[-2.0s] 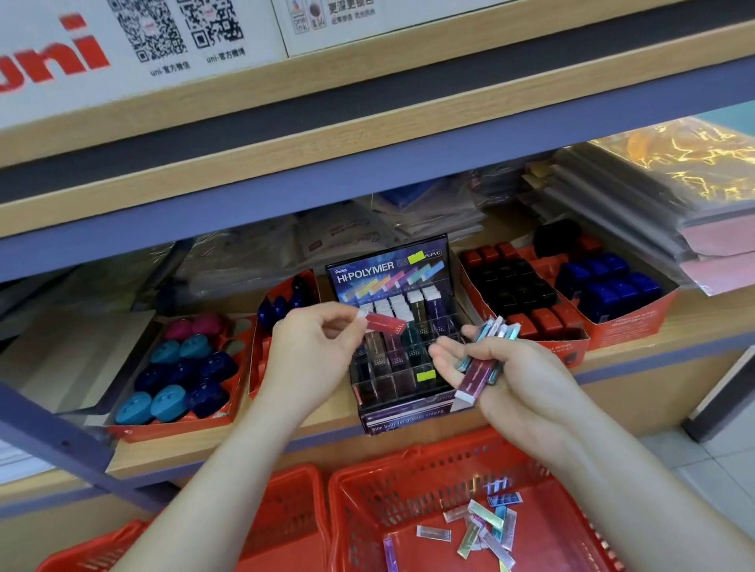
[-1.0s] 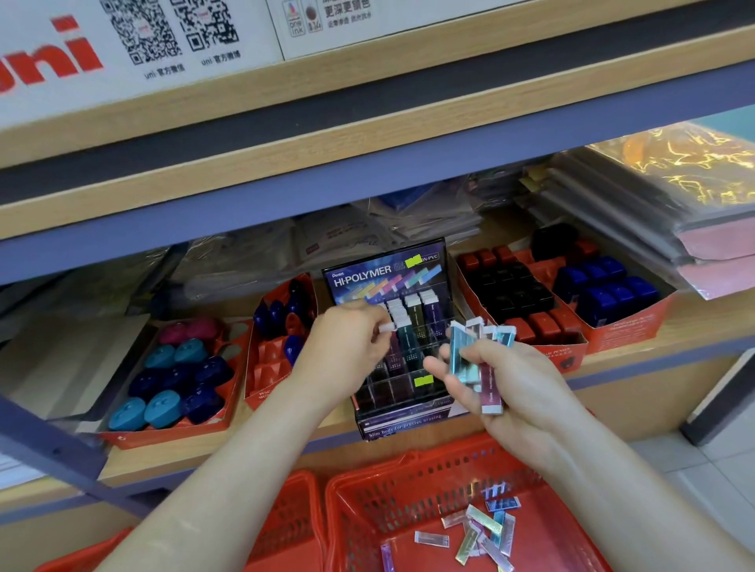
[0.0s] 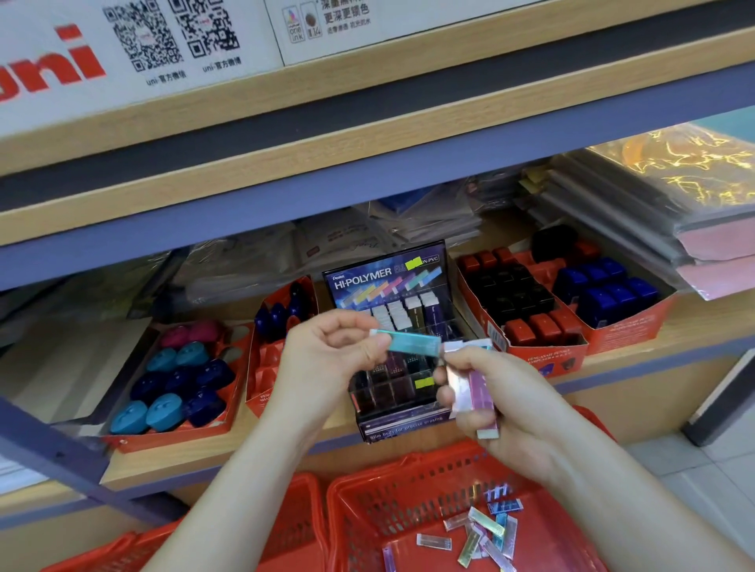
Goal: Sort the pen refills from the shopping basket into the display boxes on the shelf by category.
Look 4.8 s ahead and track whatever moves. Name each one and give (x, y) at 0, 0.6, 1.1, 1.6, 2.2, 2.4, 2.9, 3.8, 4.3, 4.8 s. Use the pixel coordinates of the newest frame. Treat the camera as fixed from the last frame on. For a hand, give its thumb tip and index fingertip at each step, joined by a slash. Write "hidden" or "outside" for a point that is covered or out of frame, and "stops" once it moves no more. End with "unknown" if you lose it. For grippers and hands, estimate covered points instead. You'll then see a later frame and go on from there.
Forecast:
handful of colored refill cases: (471, 380) (506, 354) (500, 357) (484, 373) (483, 346) (484, 348) (476, 346) (481, 353) (479, 341) hidden
copper refill case: hidden (479, 347) (467, 350) (407, 365) (363, 340) (364, 336) (373, 355) stops
pink refill case: (481, 399) (509, 390) (502, 389) (486, 405) (459, 356) (456, 351) (441, 342) (366, 310) (389, 349) (392, 356)
left hand: (389, 338)/(380, 327) (407, 319)/(410, 308) (414, 321)/(412, 307) (388, 367)/(388, 347) (351, 332)/(355, 322) (352, 327)/(354, 310) (366, 344)/(366, 326) (353, 320)/(373, 307) (386, 332)/(385, 322) (391, 351)/(389, 333)
right hand: (439, 362)/(423, 358) (466, 342)/(468, 333) (458, 350)/(452, 339) (432, 367)/(428, 348) (449, 346)/(437, 335) (452, 342)/(441, 338) (431, 348)/(439, 346) (451, 356)/(446, 336) (457, 343)/(443, 336) (453, 338)/(445, 336)

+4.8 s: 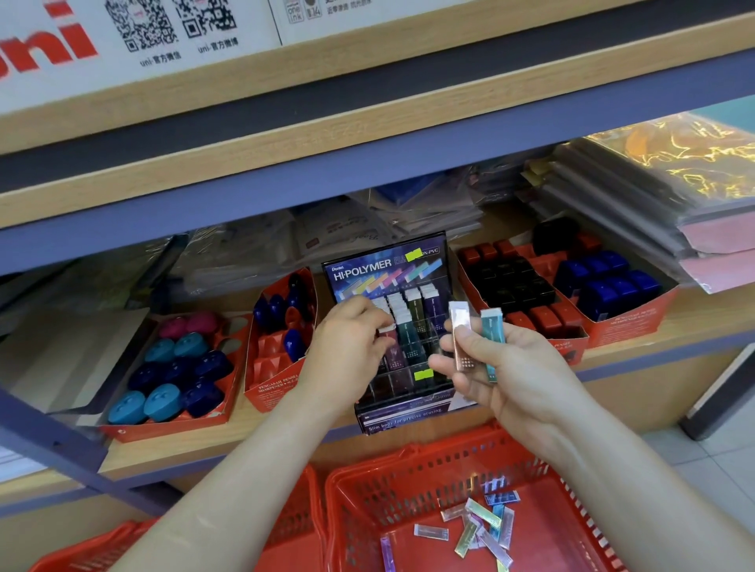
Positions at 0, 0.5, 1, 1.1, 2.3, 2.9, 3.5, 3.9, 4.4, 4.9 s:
copper refill case: (462, 335) (416, 352) (348, 335) (353, 336) hidden (372, 351) stops
teal refill case: (493, 339) (469, 347) (459, 353) (457, 346) (421, 355) (379, 312) (405, 328) (409, 336) stops
left hand: (390, 342)/(388, 325) (410, 347)/(409, 342) (327, 327)/(335, 316) (333, 325)/(340, 316) (407, 352)/(410, 324) (364, 296)/(365, 295) (404, 309)/(403, 299) (397, 307)/(400, 301) (399, 534)/(421, 530) outside
right hand: (453, 329)/(445, 327) (413, 355)/(416, 362) (445, 350)/(444, 335) (441, 338)/(442, 336) (434, 361)/(415, 360) (484, 351)/(463, 319) (469, 362)/(454, 324) (484, 363)/(465, 326) (538, 479)/(524, 476) outside

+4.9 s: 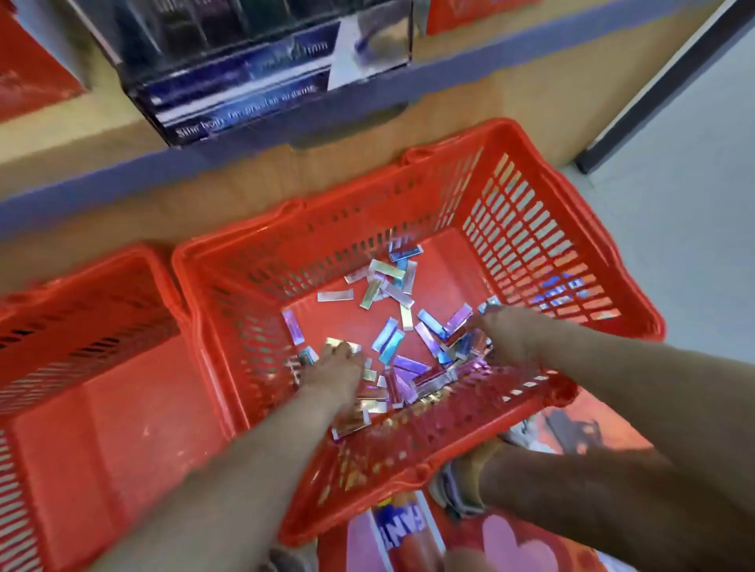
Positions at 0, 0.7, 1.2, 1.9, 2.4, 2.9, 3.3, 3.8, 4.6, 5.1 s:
handful of colored refill cases: hidden (450, 342) (420, 319) (382, 259) (327, 123) outside outside outside outside outside
pink refill case: hidden hidden hidden (322, 209) (179, 94) hidden outside outside outside outside
left hand: (349, 390)/(363, 351) (360, 383)/(359, 371) (386, 308)/(386, 322) (368, 298)/(330, 241) (147, 85)/(143, 80) unknown
right hand: (488, 354)/(464, 328) (450, 353)/(446, 340) (409, 319)/(398, 318) (327, 236)/(336, 267) (218, 205)/(250, 206) outside/(61, 24) outside outside outside outside

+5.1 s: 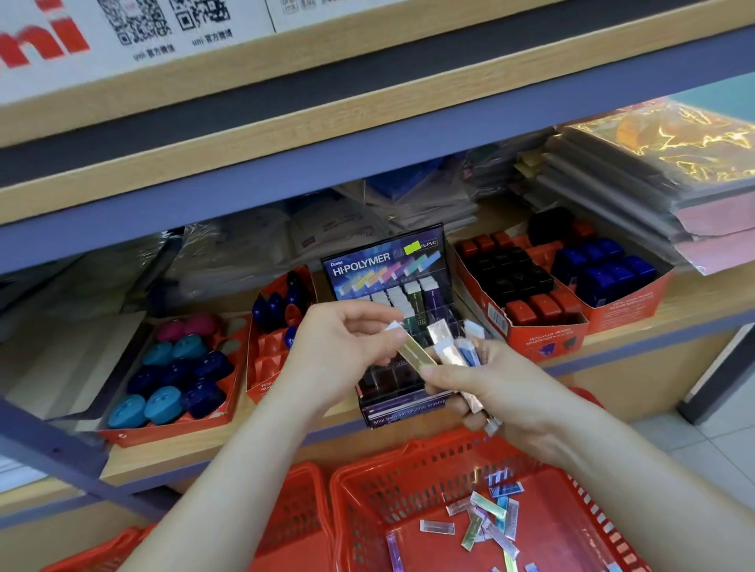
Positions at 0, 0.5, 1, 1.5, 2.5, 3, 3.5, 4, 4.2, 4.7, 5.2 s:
handful of colored refill cases: (462, 360) (505, 334) (521, 323) (525, 323) (482, 352) (485, 346) (491, 347) (476, 357) (478, 349) (465, 358) (486, 340)
yellow-green refill case: (412, 349) (412, 281) hidden hidden (417, 302) stops
copper refill case: hidden (490, 339) (500, 320) (483, 316) (350, 340) (361, 331) (376, 350) hidden hidden hidden hidden
copper refill case: hidden hidden (511, 294) (505, 300) (464, 356) (458, 347) (457, 345) (432, 361) (415, 361) (408, 388) (361, 336)
copper refill case: hidden hidden hidden hidden hidden hidden hidden hidden hidden (457, 387) (464, 354)
blue refill case: (468, 353) (490, 339) (512, 325) (533, 311) (482, 333) (486, 331) (491, 328) (471, 344) (472, 340) (454, 341) (483, 323)
copper refill case: hidden hidden hidden hidden (496, 322) (501, 320) (508, 318) (483, 332) (488, 326) (475, 333) (510, 312)
left hand: (403, 329)/(402, 315) (404, 263)/(409, 259) (413, 283)/(412, 283) (481, 286)/(475, 298) (346, 330)/(344, 318) (358, 325)/(358, 312) (376, 334)/(376, 316) (418, 350)/(418, 344) (406, 364)/(404, 348) (414, 400)/(409, 360) (354, 327)/(358, 307)
right hand: (414, 368)/(417, 368) (469, 312)/(459, 315) (490, 309)/(471, 314) (474, 309)/(473, 307) (440, 350)/(430, 348) (443, 332)/(428, 333) (442, 339)/(438, 334) (419, 348)/(415, 353) (421, 361)/(418, 355) (410, 354)/(403, 362) (454, 345)/(435, 320)

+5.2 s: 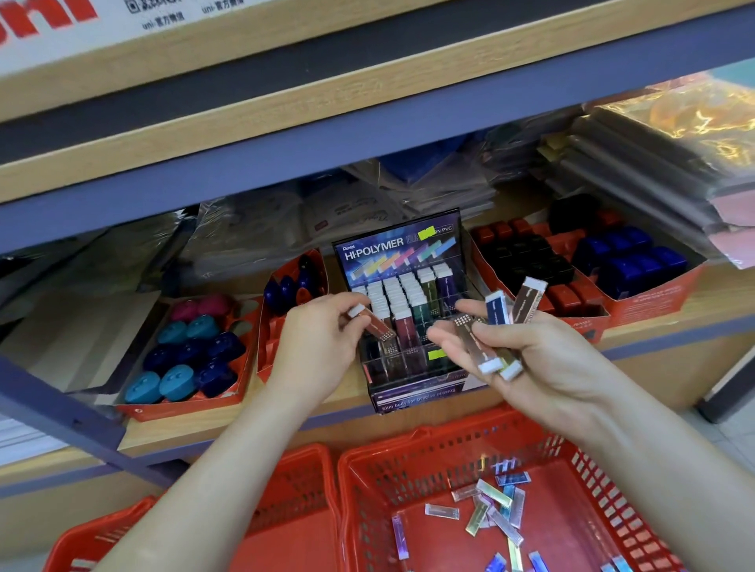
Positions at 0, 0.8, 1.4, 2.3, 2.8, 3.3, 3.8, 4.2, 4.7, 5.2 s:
handful of colored refill cases: (500, 330) (490, 340) (475, 338) (486, 335) (476, 341) (475, 342) (525, 310) (525, 309) hidden hidden
copper refill case: (477, 344) (443, 348) (426, 361) (388, 343) stops
yellow-green refill case: (505, 360) (491, 376) (481, 363) (467, 346) (446, 347) (409, 361) (428, 271) (435, 294) hidden hidden
blue refill case: (498, 313) (485, 331) (466, 336) (487, 337) (472, 347) (469, 347) (520, 316) (513, 315) (495, 314) (419, 266)
copper refill case: (527, 302) (503, 315) (486, 324) (496, 309) (492, 319) (482, 335) (532, 298) (538, 302) (529, 312) (526, 326)
left hand: (364, 313)/(369, 293) (411, 316)/(423, 332) (426, 379)/(452, 327) (393, 333)/(387, 315) (448, 373)/(426, 358) (383, 359)/(379, 340) (422, 261)/(426, 251) (430, 273)/(436, 270) (490, 291)/(503, 278) (401, 251)/(406, 241)
right hand: (467, 334)/(448, 308) (442, 344)/(435, 331) (420, 344)/(424, 348) (456, 325)/(438, 323) (440, 336)/(417, 321) (427, 366)/(428, 359) (503, 309)/(485, 299) (497, 306)/(488, 298) (484, 308)/(469, 306) (508, 305)/(484, 305)

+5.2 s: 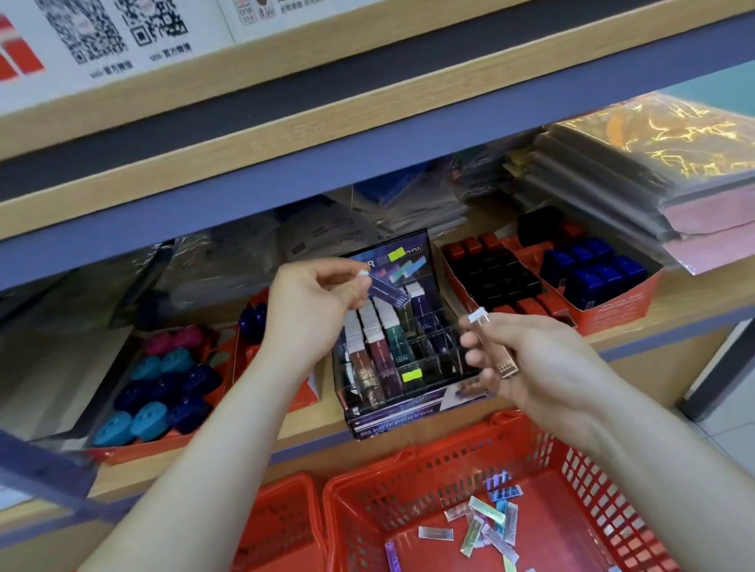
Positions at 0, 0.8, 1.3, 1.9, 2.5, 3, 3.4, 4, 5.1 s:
blue refill case: (385, 290) (384, 317) (393, 286) (383, 306) (394, 337) (312, 313) (331, 326) (341, 344) hidden
copper refill case: (493, 343) (465, 337) (466, 333) (465, 338) (474, 329) (465, 332) (436, 344) (419, 344) (356, 351)
left hand: (367, 276)/(371, 267) (374, 303)/(379, 299) (386, 273)/(389, 268) (369, 291)/(375, 286) (388, 318)/(389, 308) (299, 301)/(306, 295) (321, 312)/(322, 306) (333, 323)/(336, 319) (351, 335)/(350, 319)
right hand: (475, 323)/(452, 324) (464, 343)/(448, 338) (475, 348)/(466, 340) (461, 350)/(462, 339) (477, 341)/(449, 326) (474, 344)/(444, 325) (443, 362)/(435, 331) (432, 357)/(421, 341) (434, 369)/(415, 343)

